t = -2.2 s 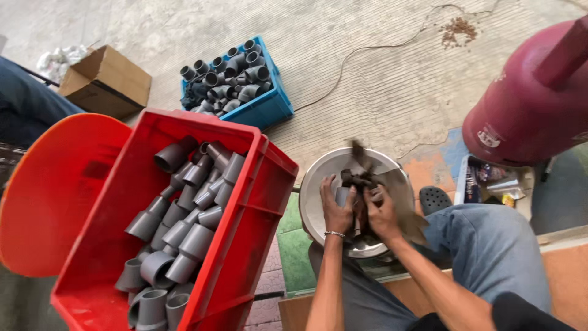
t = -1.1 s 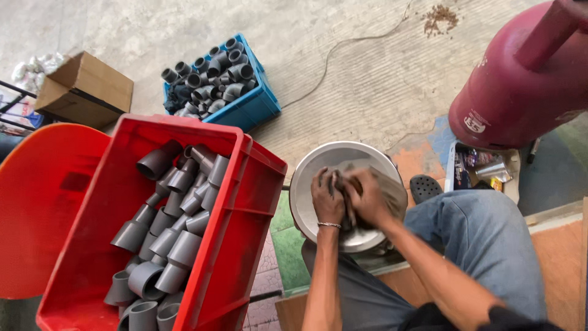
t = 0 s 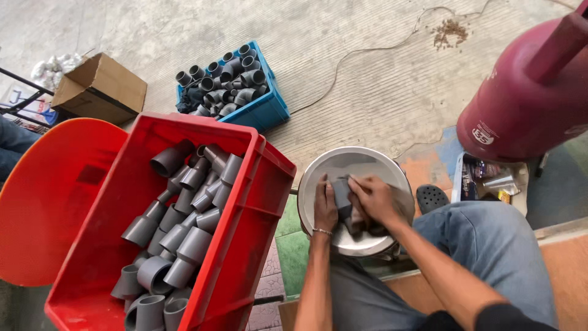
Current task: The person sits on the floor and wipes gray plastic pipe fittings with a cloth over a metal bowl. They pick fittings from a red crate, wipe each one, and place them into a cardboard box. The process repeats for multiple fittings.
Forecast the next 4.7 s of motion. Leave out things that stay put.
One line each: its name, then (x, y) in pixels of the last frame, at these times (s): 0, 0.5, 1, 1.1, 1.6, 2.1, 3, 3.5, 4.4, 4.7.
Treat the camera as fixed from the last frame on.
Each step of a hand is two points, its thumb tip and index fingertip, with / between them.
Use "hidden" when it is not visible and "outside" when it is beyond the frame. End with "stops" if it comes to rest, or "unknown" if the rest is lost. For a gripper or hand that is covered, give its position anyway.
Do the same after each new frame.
brown wiping cloth: (375, 210) (386, 199) (384, 207) (384, 211) (376, 211) (384, 208) (379, 216) (381, 222) (383, 203) (371, 214)
gray plastic pipe reducer: (342, 199) (339, 199) (339, 191) (341, 187) (343, 191) (341, 193) (349, 189) (347, 188) (346, 192) (343, 188)
left hand: (328, 184)/(331, 181) (331, 177)/(331, 177) (326, 177)/(322, 164) (345, 174)/(342, 171) (335, 173)/(336, 167) (330, 172)/(330, 164) (336, 166)/(340, 161) (338, 166)/(340, 169) (326, 168)/(329, 165) (338, 164)/(339, 168)
right hand: (350, 183)/(350, 177) (343, 173)/(341, 170) (347, 185)/(347, 175) (357, 196)/(354, 189) (353, 180)/(355, 183) (348, 180)/(353, 180) (355, 191)/(358, 197) (349, 202)/(350, 201) (357, 168)/(366, 163) (353, 179)/(353, 181)

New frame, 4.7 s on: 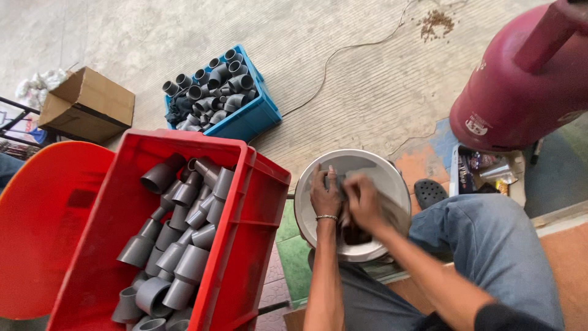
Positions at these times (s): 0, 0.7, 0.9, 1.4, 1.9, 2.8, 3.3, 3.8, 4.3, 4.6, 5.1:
brown wiping cloth: (367, 216) (376, 223) (372, 233) (381, 214) (379, 226) (381, 199) (369, 214) (369, 221) (366, 213) (365, 215) (371, 221)
gray plastic pipe reducer: (338, 191) (338, 188) (350, 189) (332, 188) (340, 189) (336, 192) (341, 194) (344, 195) (343, 197) (342, 195) (347, 198)
left hand: (331, 168)/(332, 172) (317, 171)/(325, 168) (333, 167)/(331, 163) (327, 175)/(308, 170) (273, 200)/(289, 176) (327, 180)/(329, 189) (324, 184)/(328, 190) (333, 188)/(328, 174) (338, 194)/(338, 189) (331, 187)/(334, 190) (333, 189)/(336, 191)
right hand: (347, 183)/(348, 184) (345, 207)/(348, 208) (363, 202)/(361, 202) (345, 198)/(346, 187) (351, 213)/(362, 190) (336, 176)/(336, 172) (351, 205)/(343, 188) (349, 214)/(343, 191) (343, 182)/(346, 185) (348, 210)/(350, 189) (355, 217)/(352, 213)

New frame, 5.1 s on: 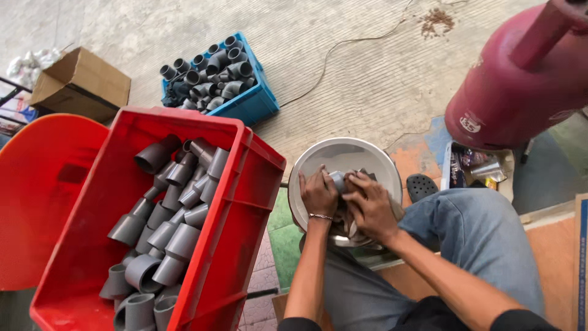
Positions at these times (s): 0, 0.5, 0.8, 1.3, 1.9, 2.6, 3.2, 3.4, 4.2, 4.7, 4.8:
brown wiping cloth: (362, 204) (356, 197) (356, 201) (359, 202) (357, 216) (360, 200) (361, 197) (361, 214) (365, 208) stops
left hand: (326, 173)/(328, 175) (325, 169)/(324, 180) (330, 179)/(329, 183) (327, 178)/(327, 182) (326, 177)/(324, 181) (335, 180)/(329, 183) (330, 186)/(329, 183) (323, 178)/(324, 181) (341, 192)/(337, 192) (338, 193)/(337, 190) (339, 195)/(338, 186)
right hand: (346, 200)/(344, 196) (334, 167)/(335, 163) (339, 173)/(342, 164) (340, 173)/(344, 168) (343, 181)/(341, 176) (328, 164)/(335, 172) (329, 172)/(332, 175) (350, 200)/(341, 183) (337, 172)/(347, 189) (340, 171)/(348, 178) (334, 169)/(344, 178)

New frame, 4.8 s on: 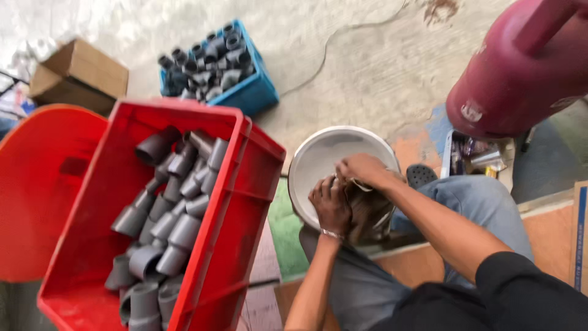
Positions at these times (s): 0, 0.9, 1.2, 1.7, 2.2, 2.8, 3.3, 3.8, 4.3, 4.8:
brown wiping cloth: (367, 204) (365, 210) (363, 199) (363, 216) (344, 222) (351, 195) (342, 201) stops
gray plastic pipe reducer: (338, 186) (338, 178) (335, 187) (342, 171) (320, 173) (315, 183) (310, 182) (250, 176) (107, 259) (73, 301)
left hand: (340, 189)/(339, 181) (326, 167)/(325, 174) (338, 189)/(335, 181) (338, 166)/(329, 166) (320, 170)/(308, 170) (331, 183)/(309, 170) (328, 194)/(302, 172) (276, 187)/(243, 156) (147, 255)/(115, 236) (105, 288)/(86, 294)
right hand: (336, 164)/(345, 173) (343, 194)/(341, 174) (329, 172)/(337, 175) (349, 199)/(348, 178) (341, 183)/(334, 175) (308, 145)/(306, 135) (305, 183)/(300, 166) (255, 151)/(251, 149) (110, 231)/(118, 221) (66, 292)/(87, 283)

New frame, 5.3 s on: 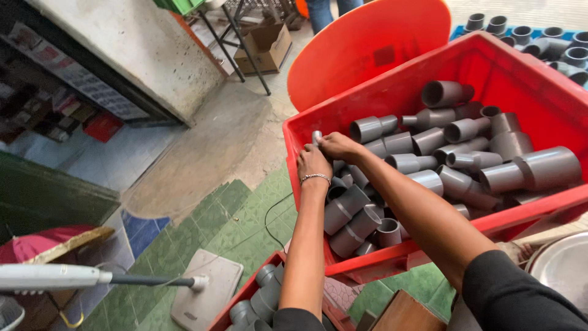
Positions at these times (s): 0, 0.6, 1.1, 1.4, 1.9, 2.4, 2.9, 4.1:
gray plastic pipe reducer: (319, 147) (338, 168) stops
left hand: (318, 157)/(307, 147) (454, 181)/(436, 172) outside outside unknown
right hand: (317, 140)/(316, 148) (438, 157)/(433, 169) outside unknown

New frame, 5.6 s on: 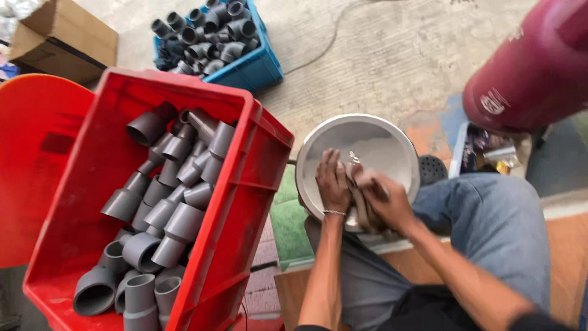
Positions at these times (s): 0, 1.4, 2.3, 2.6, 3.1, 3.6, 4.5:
brown wiping cloth: (364, 198) (364, 198) (362, 204) (360, 181) (362, 196) (356, 173) (355, 171)
gray plastic pipe fitting: (347, 179) (345, 175) (348, 176) (344, 173) stops
right hand: (361, 189)/(363, 178) (361, 196)/(361, 181) (358, 197)/(358, 175) (352, 166)/(355, 155) (361, 178)/(362, 166) (358, 156)/(362, 154) (351, 149)/(349, 141)

